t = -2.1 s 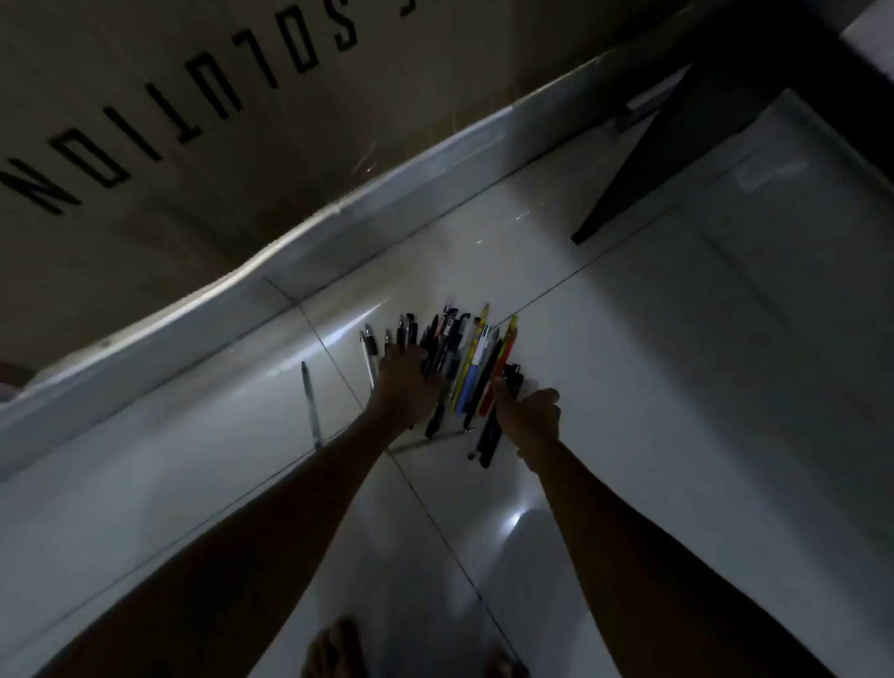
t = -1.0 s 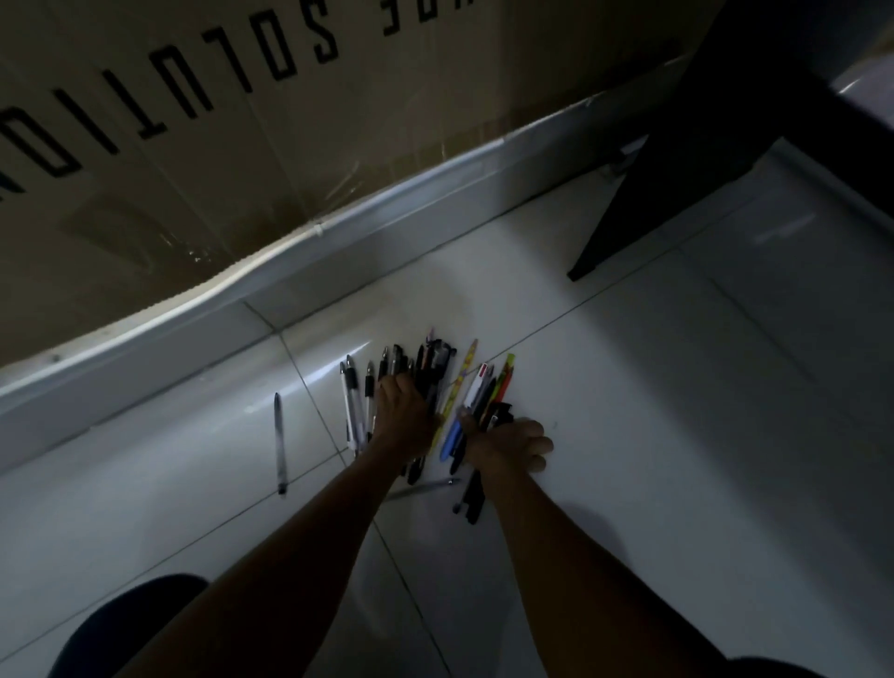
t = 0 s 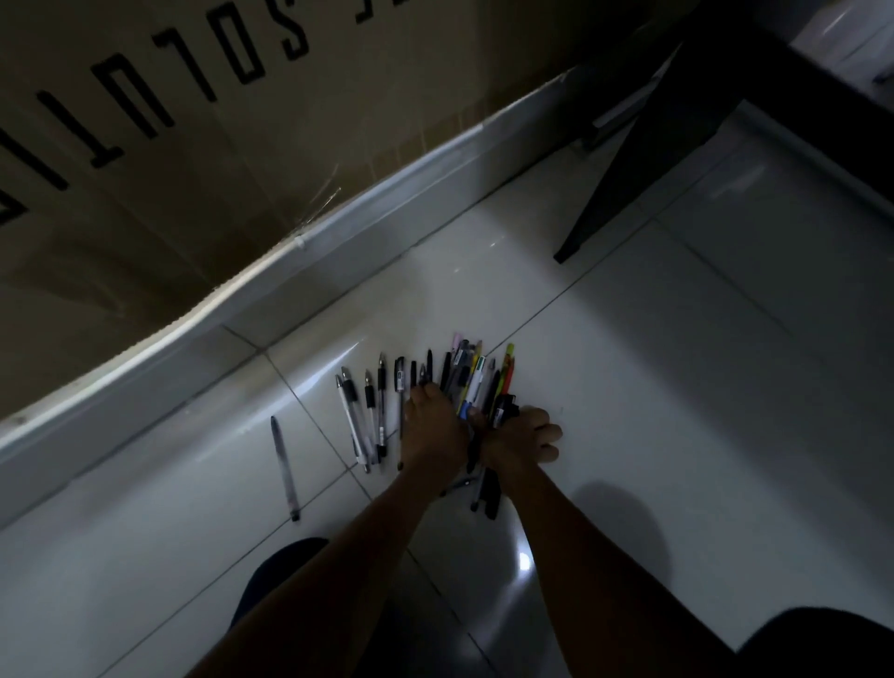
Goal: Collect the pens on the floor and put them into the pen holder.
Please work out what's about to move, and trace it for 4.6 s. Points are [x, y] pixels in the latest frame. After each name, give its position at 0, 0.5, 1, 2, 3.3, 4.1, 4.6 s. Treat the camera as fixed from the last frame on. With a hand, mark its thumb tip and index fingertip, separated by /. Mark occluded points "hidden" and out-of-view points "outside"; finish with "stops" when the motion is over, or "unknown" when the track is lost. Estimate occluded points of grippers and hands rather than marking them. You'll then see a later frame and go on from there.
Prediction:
bunch of black and red pens: [499, 436] [495, 439] [507, 437] [534, 419] [510, 406] [513, 421] [519, 427]
bunch of black and grey pens: [451, 394] [443, 399] [451, 407] [465, 391] [458, 404] [460, 412] [451, 418]
left hand: [463, 413]/[434, 389] [463, 413]/[436, 395] [462, 418]/[432, 402] [481, 397]/[468, 392] [465, 408]/[450, 396] [466, 405]/[455, 393] [450, 412]/[439, 403]
right hand: [470, 406]/[527, 420] [478, 412]/[530, 423] [487, 390]/[532, 424] [516, 372]/[538, 396] [489, 391]/[501, 398] [497, 393]/[504, 407] [512, 398]/[517, 411]

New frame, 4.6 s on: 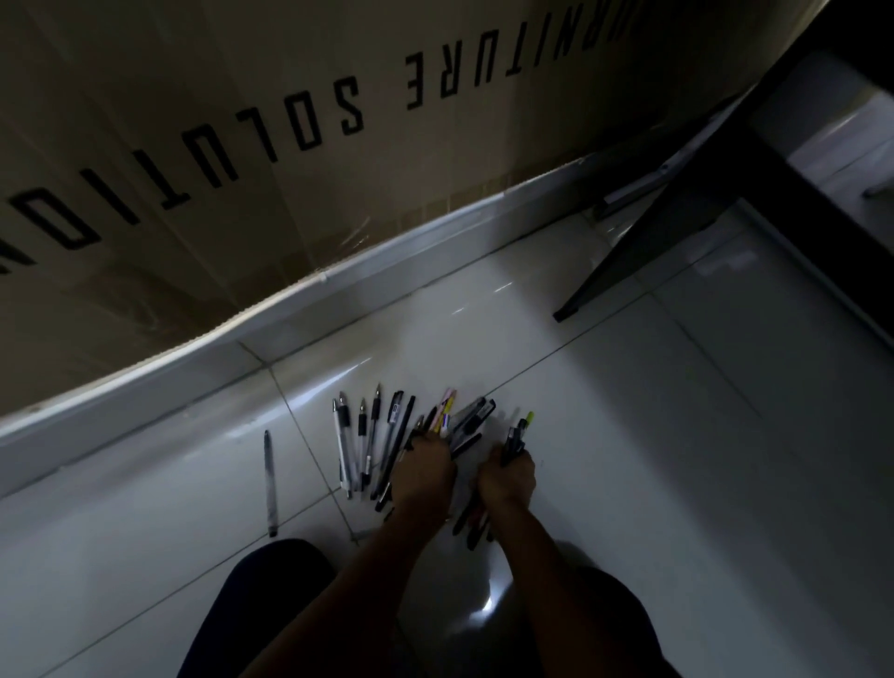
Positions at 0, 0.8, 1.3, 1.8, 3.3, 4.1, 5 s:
bunch of black and red pens: [500, 472] [477, 489] [463, 471] [495, 487] hidden hidden hidden
bunch of black and grey pens: [437, 454] [426, 464] [412, 452] [436, 474] hidden hidden hidden
left hand: [437, 449]/[427, 438] [450, 457]/[455, 484] [439, 454]/[443, 461] [475, 472]/[478, 482] unknown
right hand: [497, 444]/[500, 456] [460, 459]/[447, 466] [445, 455]/[438, 451] [485, 462]/[471, 466] unknown

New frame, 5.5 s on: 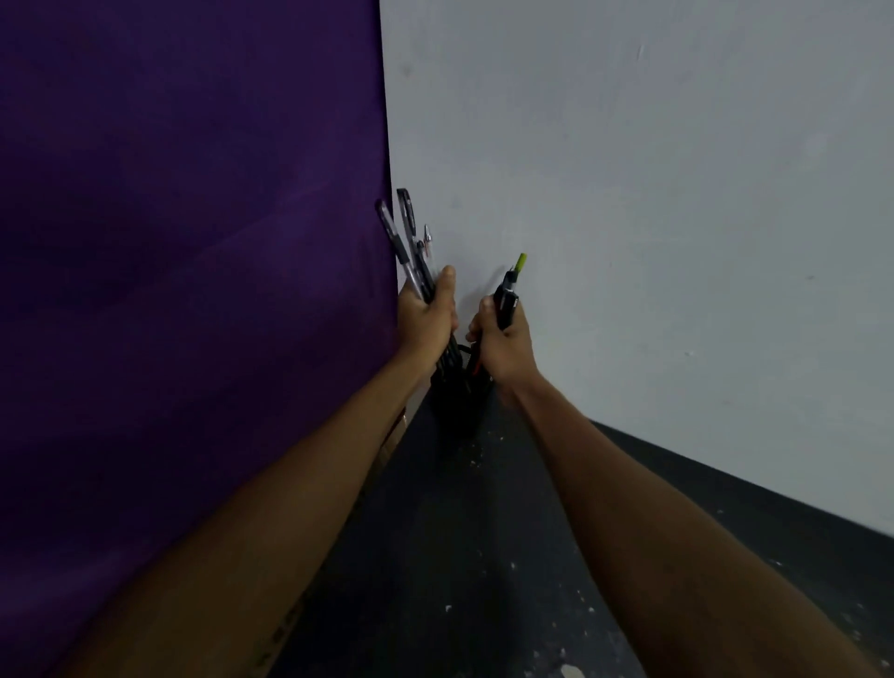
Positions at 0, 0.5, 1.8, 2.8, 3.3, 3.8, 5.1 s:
bunch of black and red pens: [494, 324] [488, 325] [475, 366] stops
bunch of black and grey pens: [429, 294] [436, 300] [464, 339] [459, 356] [453, 367] stops
left hand: [446, 269]/[452, 300] [457, 287]/[458, 297] [485, 335]/[473, 313] [487, 380]/[462, 316] [465, 395]/[440, 320] [444, 410]/[439, 359] outside
right hand: [486, 298]/[480, 310] [477, 303]/[469, 301] [468, 298]/[454, 298] [466, 324]/[464, 309] [463, 315]/[453, 331] [481, 337]/[484, 345] outside

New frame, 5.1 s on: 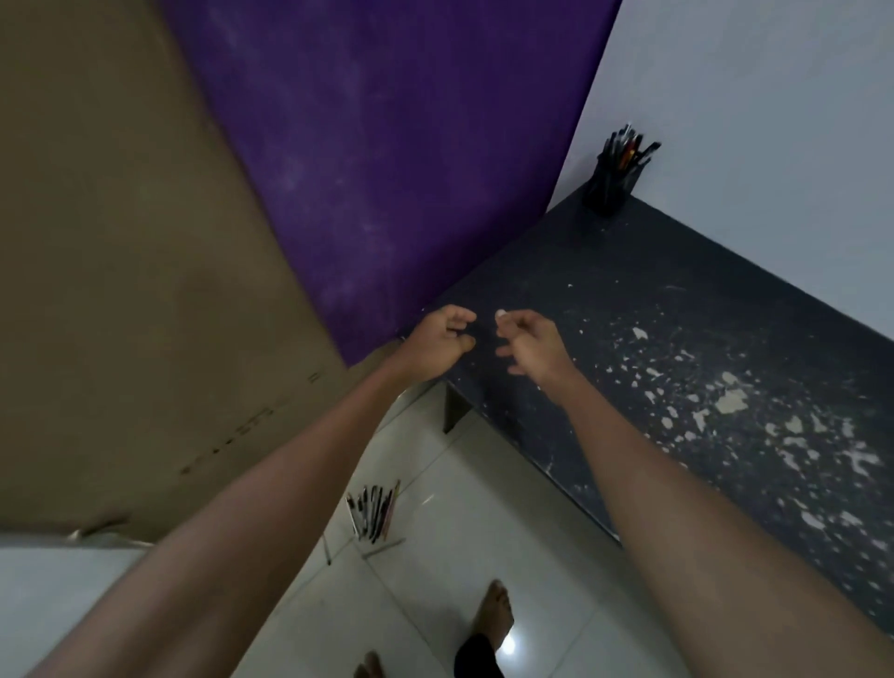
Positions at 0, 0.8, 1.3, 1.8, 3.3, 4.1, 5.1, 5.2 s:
left hand: [471, 339]/[473, 317] [336, 448]/[340, 433] [315, 517]/[319, 504] [322, 535]/[317, 528] [370, 506]/[352, 500] [375, 513]/[360, 506] [365, 518]/[358, 512] [363, 516]/[356, 512]
right hand: [499, 308]/[497, 320] [395, 449]/[398, 454] [392, 504]/[396, 507] [390, 528]/[391, 536] [383, 511]/[399, 500] [375, 514]/[398, 496] [376, 518]/[388, 506] [377, 518]/[387, 507]

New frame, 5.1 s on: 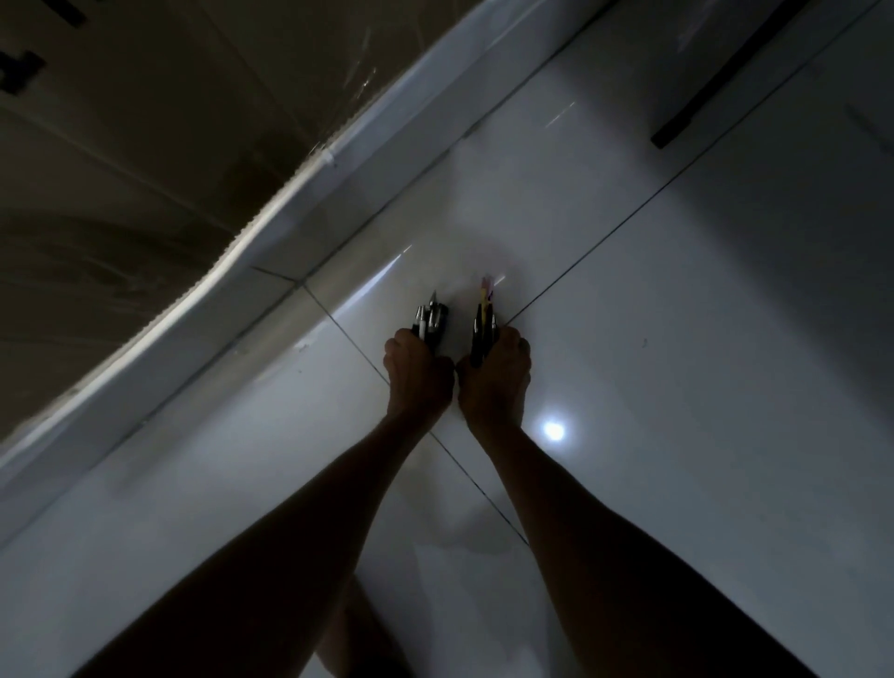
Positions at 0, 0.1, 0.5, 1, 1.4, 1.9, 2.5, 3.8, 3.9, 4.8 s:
bunch of clear pens with black grips: [426, 350] [425, 348] [433, 360] [422, 363] [452, 386] [494, 432] hidden hidden hidden hidden
bunch of pens with yellow pencil: [482, 347] [485, 347] [491, 358] [498, 367] [499, 390] [620, 397] hidden hidden hidden hidden
left hand: [439, 356]/[420, 340] [435, 352]/[416, 341] [439, 363]/[421, 350] [432, 363]/[414, 353] [471, 371]/[465, 365] [508, 383]/[508, 388] unknown
right hand: [469, 360]/[495, 333] [471, 360]/[493, 335] [480, 364]/[504, 343] [482, 361]/[502, 346] [482, 367]/[480, 367] [540, 320]/[544, 352] unknown

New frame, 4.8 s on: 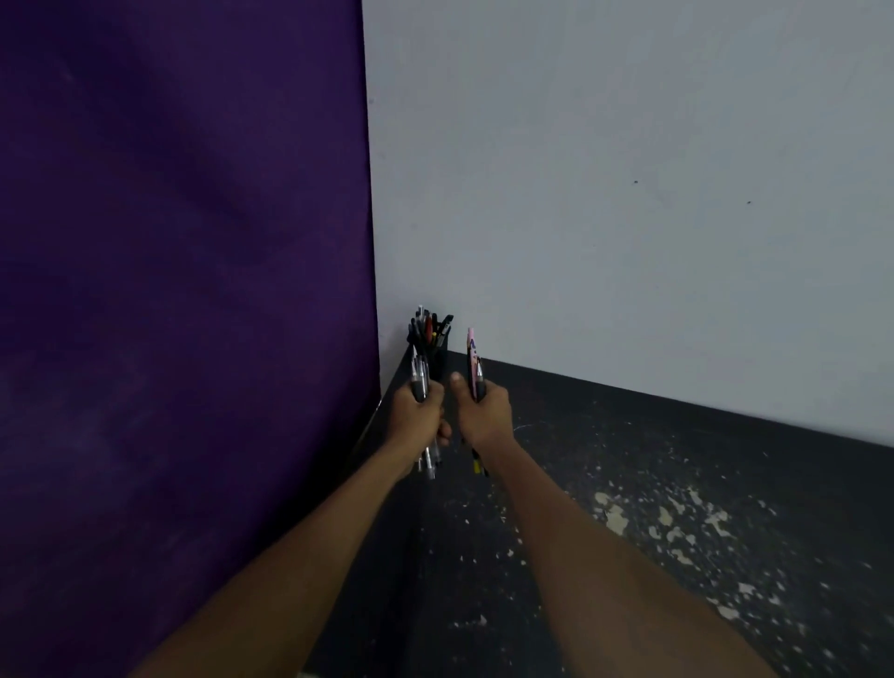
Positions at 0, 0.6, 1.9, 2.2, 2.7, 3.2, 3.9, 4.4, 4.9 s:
bunch of clear pens with black grips: [422, 410] [431, 359] [413, 299] [417, 310] [419, 316] [425, 321] stops
bunch of pens with yellow pencil: [476, 401] [488, 351] [454, 291] [449, 293] [450, 305] [437, 315] [436, 320] stops
left hand: [440, 383]/[444, 392] [445, 334]/[449, 345] [418, 278]/[430, 294] [429, 292]/[431, 305] [435, 299]/[428, 301] [425, 293]/[424, 299] [441, 317]/[427, 299] [442, 297]/[431, 297] [431, 291]/[417, 294]
right hand: [455, 374]/[458, 400] [470, 331]/[473, 353] [447, 281]/[443, 297] [441, 281]/[435, 295] [438, 288]/[429, 292] [440, 293]/[427, 294] [440, 319]/[434, 298] [440, 305]/[442, 304] [445, 279]/[442, 298]

